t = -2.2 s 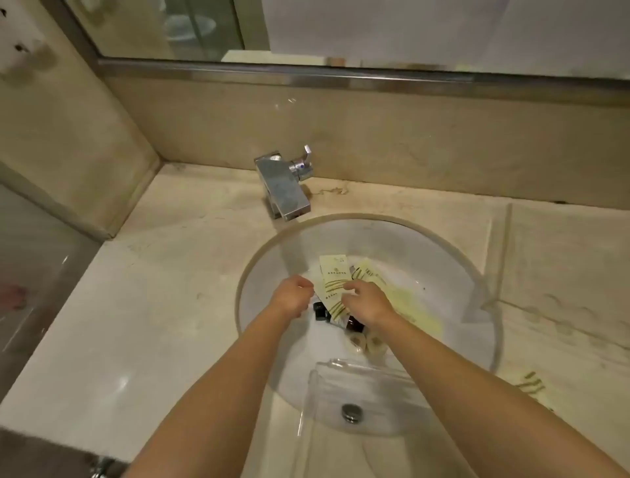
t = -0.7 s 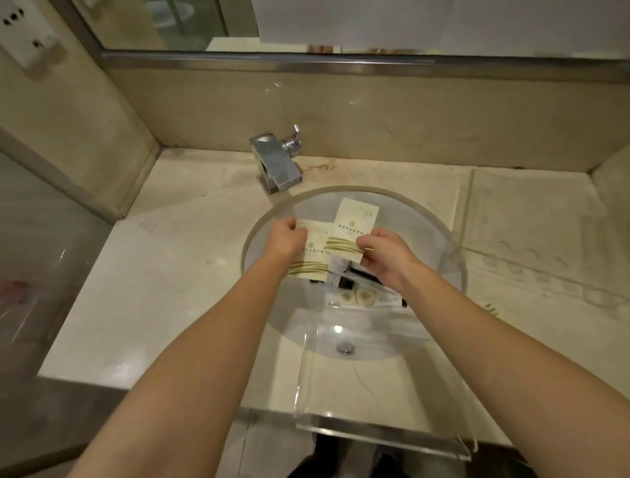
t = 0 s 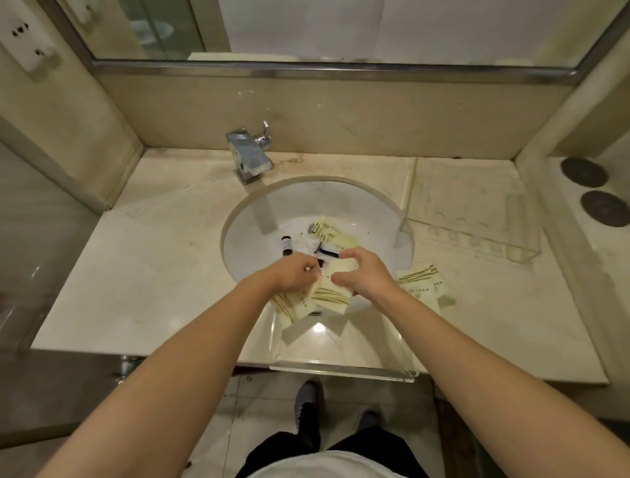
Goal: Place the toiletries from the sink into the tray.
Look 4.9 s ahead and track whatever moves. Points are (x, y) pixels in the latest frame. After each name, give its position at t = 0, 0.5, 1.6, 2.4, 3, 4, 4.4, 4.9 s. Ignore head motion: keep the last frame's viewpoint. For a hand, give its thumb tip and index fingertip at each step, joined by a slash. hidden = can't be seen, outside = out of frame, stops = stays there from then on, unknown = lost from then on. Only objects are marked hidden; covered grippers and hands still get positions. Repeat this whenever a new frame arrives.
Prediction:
square cream striped sachet: (294, 304) (307, 330) (311, 348) (314, 349) (314, 349) (314, 349) (314, 349) hidden
square cream striped sachet: (334, 286) (360, 307) (360, 347) (368, 351) (368, 351) (368, 351) (368, 351) hidden
square cream striped sachet: (421, 279) (421, 279) (421, 279) (421, 279) (431, 280) (356, 268) (320, 330) (314, 340)
square cream striped sachet: (426, 300) (426, 300) (426, 300) (426, 300) (438, 302) (401, 264) (375, 334) (368, 344)
left hand: (316, 271)/(319, 280) (323, 305)/(327, 312) (317, 341)/(323, 323) (408, 277)/(404, 268) (425, 297)/(421, 265) (349, 258)/(353, 253) (310, 314)/(317, 307) (308, 328)/(313, 312)
right hand: (332, 280)/(337, 256) (365, 300)/(366, 271) (357, 349)/(356, 321) (454, 281)/(456, 274) (436, 288)/(450, 291) (413, 264)/(410, 259) (386, 323)/(382, 318) (364, 340)/(362, 315)

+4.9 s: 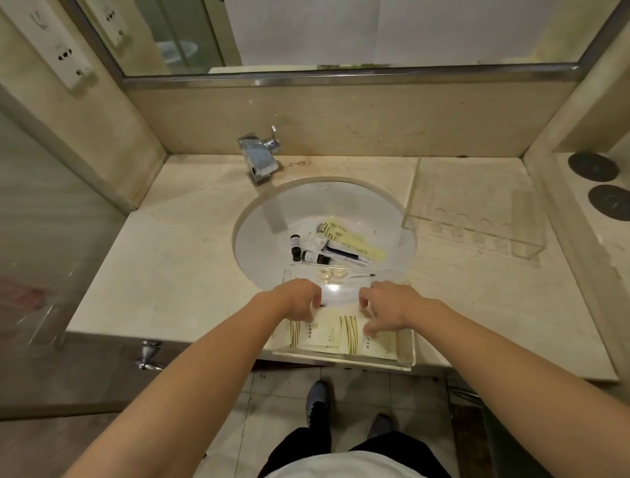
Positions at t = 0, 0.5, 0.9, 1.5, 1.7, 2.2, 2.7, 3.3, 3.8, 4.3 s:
wide long yellow packet: (351, 242) (351, 242) (351, 242) (351, 242) (351, 242) (347, 240) (341, 227) (344, 230) (344, 239) (342, 240)
wide long yellow packet: hidden hidden hidden hidden hidden hidden hidden (347, 218) (356, 236) (353, 236)
left hand: (310, 318)/(316, 304) (318, 329)/(323, 309) (329, 266)/(326, 264) (327, 232)/(323, 224) (328, 232)/(328, 227) (331, 239)/(331, 236) (332, 223)/(332, 214) (322, 217)/(324, 210) (328, 231)/(324, 219) (327, 227)/(327, 224)
right hand: (363, 330)/(362, 306) (359, 334)/(354, 316) (354, 269)/(358, 272) (367, 245)/(367, 240) (369, 251)/(369, 243) (367, 253)/(366, 250) (344, 227)/(355, 226) (356, 234)/(363, 232) (359, 256)/(369, 246) (357, 256)/(364, 250)

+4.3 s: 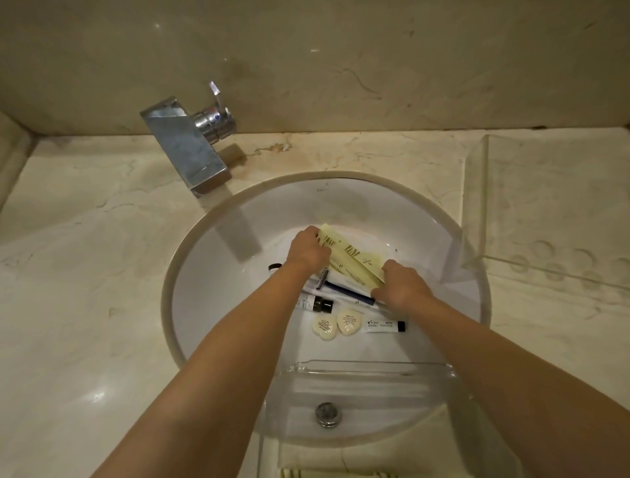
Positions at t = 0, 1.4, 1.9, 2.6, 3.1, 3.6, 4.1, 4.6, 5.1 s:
wide long yellow packet: (349, 266) (370, 344) (394, 443) (371, 459) (349, 451) (359, 456) (361, 450) (351, 452) (341, 466)
wide long yellow packet: (364, 258) (376, 302) (399, 391) (373, 432) (348, 430) (365, 422) (369, 429) stops
left hand: (324, 247)/(324, 240) (305, 309)/(295, 306) (325, 397)/(321, 401) (311, 433)/(321, 419) (299, 434)/(275, 399) (299, 434)/(276, 395) (302, 448)/(275, 408) (313, 457)/(278, 405) outside/(273, 425)
right hand: (374, 292)/(383, 280) (398, 298)/(406, 308) (414, 403)/(421, 390) (399, 418)/(384, 420) (392, 412)/(367, 397) (418, 434)/(430, 407) (393, 445)/(439, 392) outside/(369, 461) outside/(366, 474)

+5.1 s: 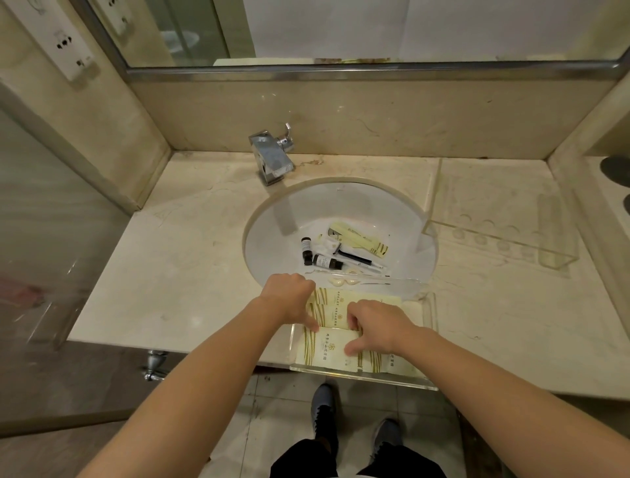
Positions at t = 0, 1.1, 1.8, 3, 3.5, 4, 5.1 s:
wide long yellow packet: (339, 315) (350, 315) (357, 316) (352, 316) (356, 318) stops
left hand: (320, 326)/(303, 297) (314, 323)/(298, 295) (319, 325)/(300, 297) (325, 312)/(303, 291) (319, 242)/(309, 249) (316, 220)/(313, 220) (339, 232)/(333, 229)
right hand: (344, 350)/(352, 326) (376, 351)/(383, 330) (391, 356)/(397, 335) (368, 352)/(376, 327) (369, 255)/(377, 264) (377, 241)/(378, 245) (363, 248)/(361, 242)

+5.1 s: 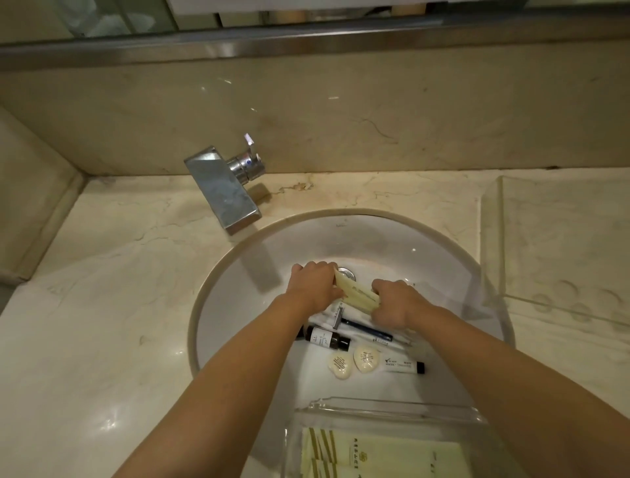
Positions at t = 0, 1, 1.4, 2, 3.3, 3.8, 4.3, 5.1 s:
narrow long yellow packet: (355, 295) (342, 391) (382, 439) (309, 380) (296, 420) (279, 407) (305, 415) outside
narrow long yellow packet: (361, 289) (349, 365) (396, 410) (438, 389) (438, 433) (398, 435) (387, 466) (382, 460)
left hand: (342, 288)/(334, 281) (276, 393)/(310, 348) (367, 428)/(353, 402) (303, 421)/(307, 389) (288, 427)/(291, 431) (269, 412)/(283, 388) (290, 410)/(300, 391) (382, 454)/(393, 432)
right hand: (381, 312)/(377, 302) (391, 382)/(370, 343) (449, 423)/(418, 389) (438, 390)/(474, 421) (452, 419)/(443, 400) (475, 416)/(462, 438) (471, 452)/(480, 465) outside/(462, 448)

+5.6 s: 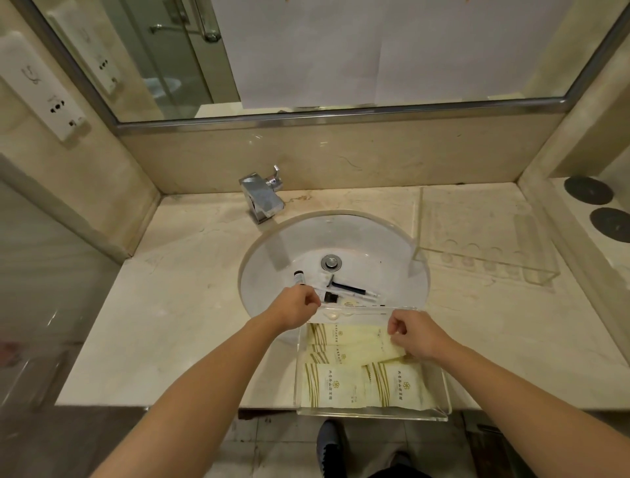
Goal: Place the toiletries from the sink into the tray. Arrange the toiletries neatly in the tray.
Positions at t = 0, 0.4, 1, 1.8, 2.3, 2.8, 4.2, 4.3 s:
long white wrapped toothbrush packets: (349, 294) (349, 294) (349, 294) (349, 294) (349, 294) (344, 294) (334, 242) (335, 241)
left hand: (312, 303)/(318, 304) (315, 304)/(321, 307) (310, 304)/(313, 301) (295, 268)/(296, 269) (304, 271)/(307, 273) (312, 282)/(309, 277) (319, 232)/(319, 232) (331, 239)/(332, 236)
right hand: (399, 340)/(392, 337) (400, 345)/(393, 342) (385, 345)/(386, 336) (379, 288)/(378, 291) (376, 290)/(370, 291) (371, 299)/(368, 290) (363, 267)/(363, 259) (359, 268)/(361, 260)

